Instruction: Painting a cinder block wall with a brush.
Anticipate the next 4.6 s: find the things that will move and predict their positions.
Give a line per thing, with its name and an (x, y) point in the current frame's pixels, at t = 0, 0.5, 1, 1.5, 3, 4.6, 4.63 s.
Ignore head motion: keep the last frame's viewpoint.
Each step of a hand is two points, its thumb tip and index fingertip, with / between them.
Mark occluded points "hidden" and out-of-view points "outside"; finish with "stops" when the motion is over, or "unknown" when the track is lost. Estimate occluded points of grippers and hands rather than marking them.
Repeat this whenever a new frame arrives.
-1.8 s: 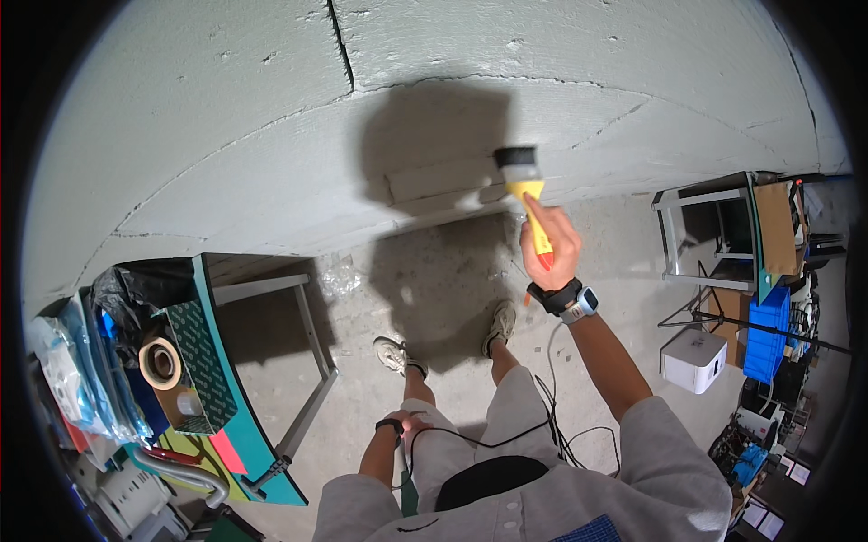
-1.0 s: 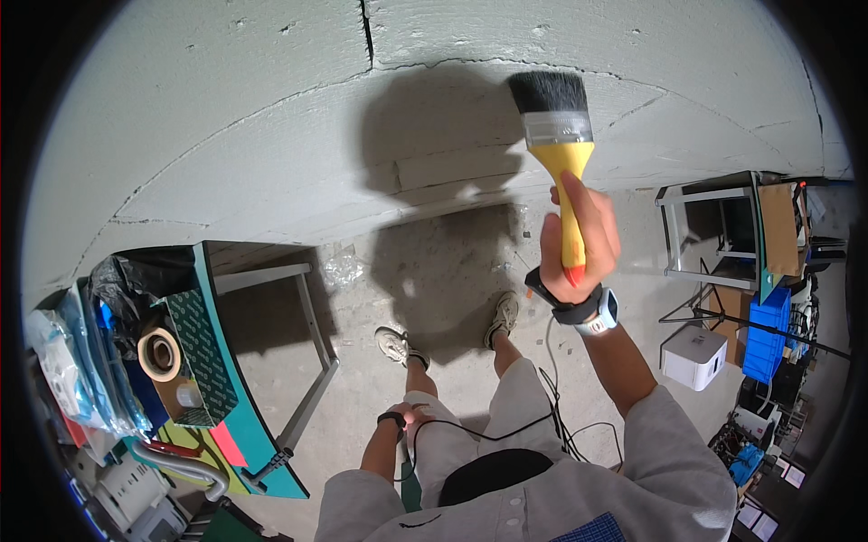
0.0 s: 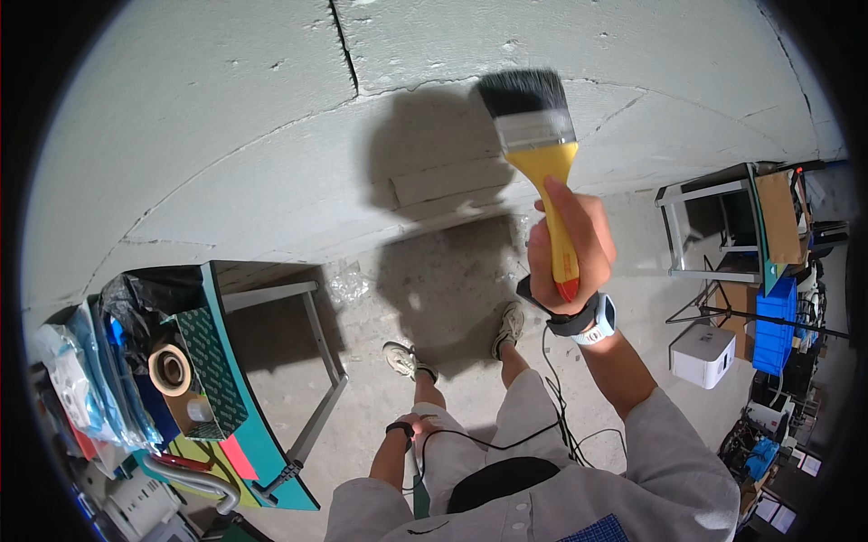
yellow-handled paintbrush: (545, 171) (536, 166) (535, 184) (522, 163) (474, 175) (417, 187) (396, 187)
right hand: (534, 223)/(546, 180) (531, 216)/(537, 169) (526, 217)/(530, 180) (519, 216)/(526, 167) (465, 230)/(464, 186) (409, 239)/(393, 197) (406, 230)/(390, 186)

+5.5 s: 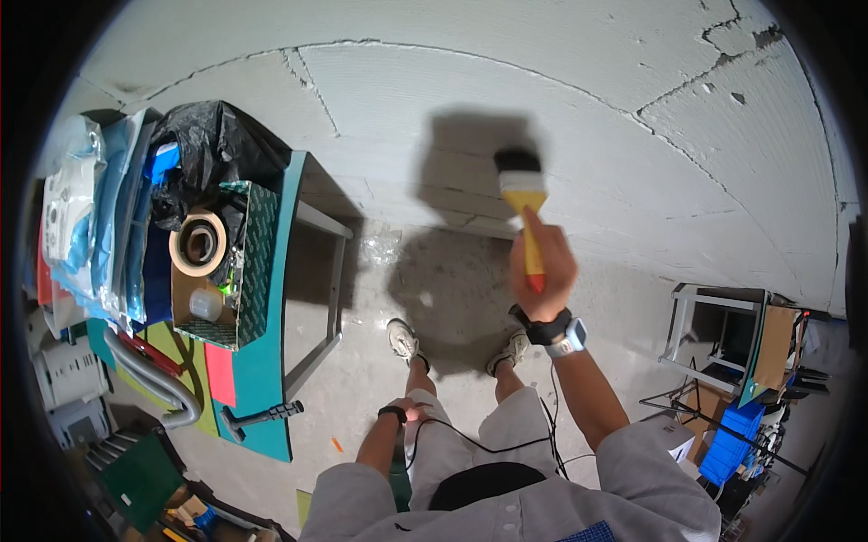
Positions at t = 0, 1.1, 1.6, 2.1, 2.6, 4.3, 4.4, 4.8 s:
yellow-handled paintbrush: (526, 207) (495, 200) (473, 206) (492, 149) (478, 129) (374, 191) (380, 189) (331, 117)
right hand: (524, 237)/(530, 206) (495, 222)/(496, 191) (474, 223)/(469, 197) (485, 191)/(484, 148) (474, 169)/(470, 124) (378, 198)/(373, 172) (381, 195)/(379, 170) (327, 159)/(316, 114)

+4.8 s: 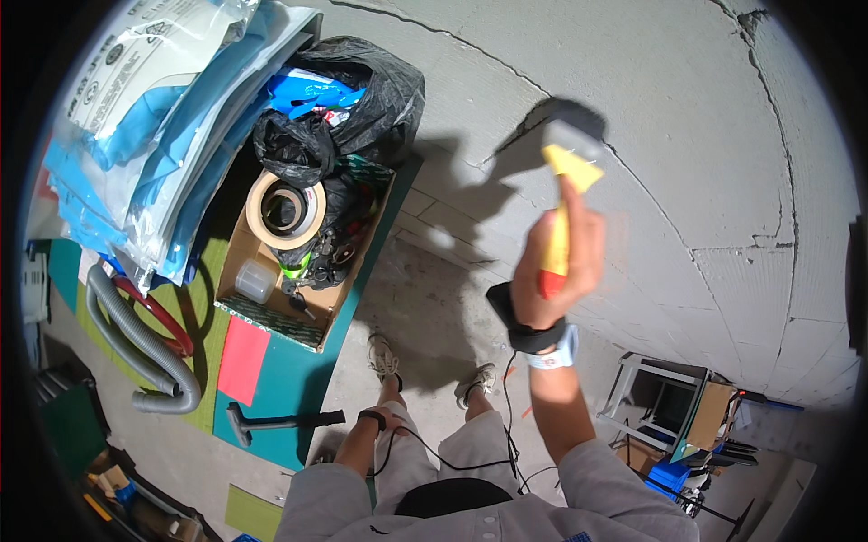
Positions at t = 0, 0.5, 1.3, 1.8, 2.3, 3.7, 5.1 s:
yellow-handled paintbrush: (570, 187) (495, 216) (686, 313) (706, 376) (681, 418) (718, 355) (724, 380)
left hand: (408, 424)/(390, 414) (408, 423)/(388, 412) (412, 432)/(390, 419) (475, 408)/(474, 393) (440, 338)/(437, 327) (454, 398)/(448, 388) (515, 366)/(506, 355)
right hand: (541, 211)/(560, 176) (494, 231)/(502, 209) (681, 324)/(690, 310) (706, 380)/(708, 372) (685, 411)/(681, 410) (712, 360)/(721, 353) (723, 381)/(726, 377)

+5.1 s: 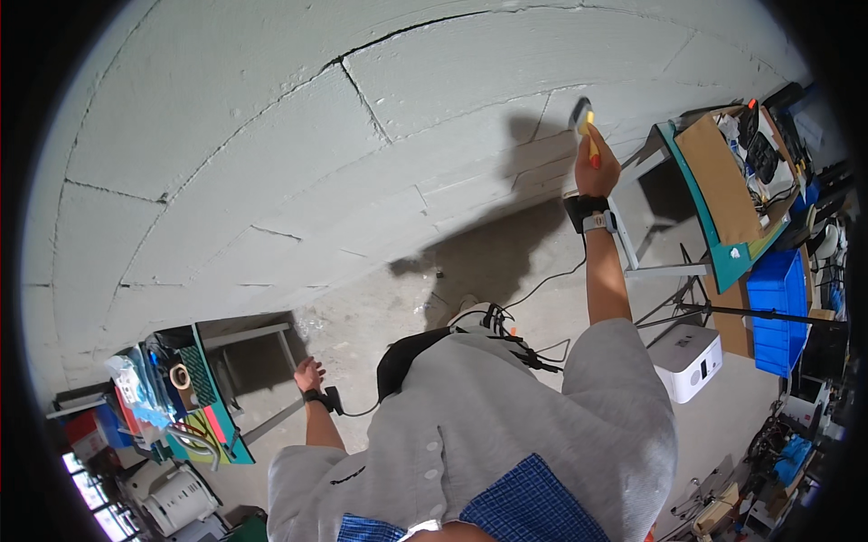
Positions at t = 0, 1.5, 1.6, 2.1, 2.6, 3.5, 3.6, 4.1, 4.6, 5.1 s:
yellow-handled paintbrush: (589, 130) (343, 220) (319, 230) (435, 173) (490, 145) (429, 189) (381, 214) (297, 238) (338, 222) (471, 159)
left hand: (312, 359)/(312, 353) (321, 391)/(322, 386) (320, 393)/(320, 388) (326, 368)/(327, 363) (319, 352)/(320, 347) (318, 363)/(318, 357) (320, 373)/(321, 369) (348, 424)/(350, 421) (342, 403)/(344, 399) (344, 375)/(344, 370)
right hand: (584, 134)/(588, 122) (357, 234)/(343, 218) (334, 240)/(319, 224) (439, 191)/(436, 170) (501, 162)/(502, 144) (444, 201)/(441, 180) (396, 222)/(385, 204) (313, 247)/(298, 236) (354, 232)/(341, 220) (476, 176)/(475, 158)

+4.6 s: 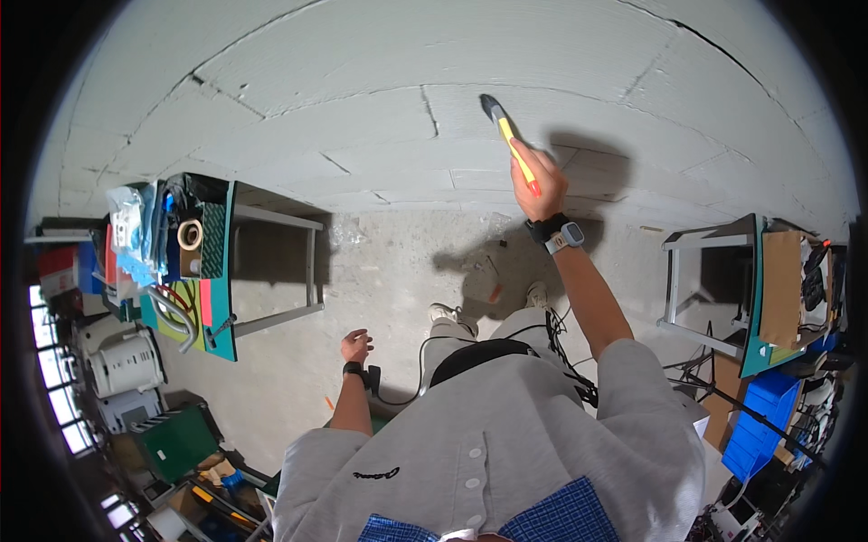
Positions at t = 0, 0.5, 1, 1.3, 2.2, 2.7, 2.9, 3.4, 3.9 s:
yellow-handled paintbrush: (510, 138) (652, 158) (658, 161) (709, 184) (457, 155) (523, 153) (490, 149) (573, 157) (625, 166)
left hand: (364, 330)/(367, 327) (387, 302)/(388, 296) (408, 284)/(408, 278) (421, 275)/(420, 270) (384, 363)/(385, 358) (372, 338)/(376, 335) (381, 328)/(383, 325) (395, 309)/(397, 306) (424, 283)/(424, 280)
right hand: (520, 157)/(518, 138) (647, 174)/(657, 159) (656, 178)/(666, 163) (700, 195)/(711, 185) (469, 175)/(463, 152) (514, 174)/(521, 147) (499, 171)/(505, 142) (574, 176)/(586, 151) (622, 184)/(638, 165)

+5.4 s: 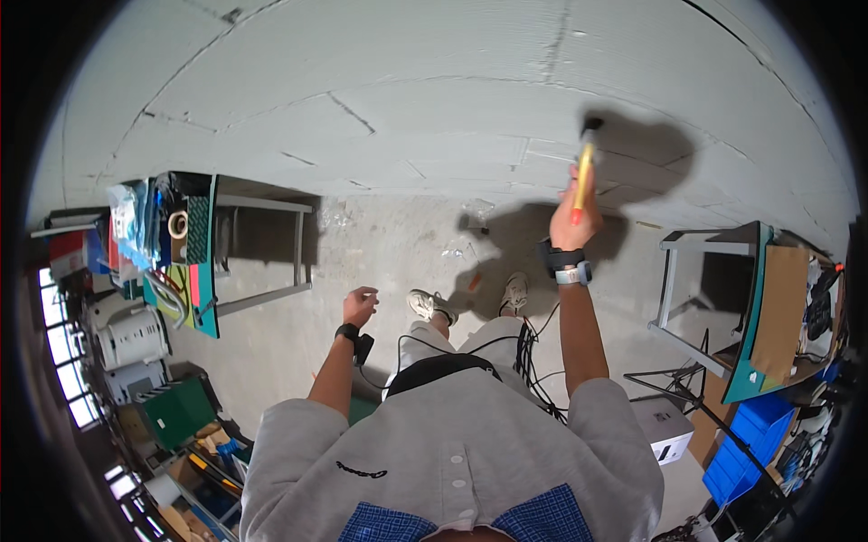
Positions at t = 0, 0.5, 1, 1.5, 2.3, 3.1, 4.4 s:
yellow-handled paintbrush: (586, 164) (374, 157) (561, 165) (552, 153) (620, 171) (475, 180) (541, 163)
left hand: (374, 291)/(376, 288) (327, 324)/(330, 322) (337, 309)/(341, 306) (355, 291)/(359, 286) (393, 265)/(395, 260) (385, 275)/(387, 269) (402, 344)/(396, 333)
right hand: (574, 179)/(590, 159) (379, 176)/(378, 149) (557, 174)/(569, 158) (548, 174)/(561, 148) (614, 189)/(632, 172) (480, 198)/(481, 173) (536, 181)/(552, 162)

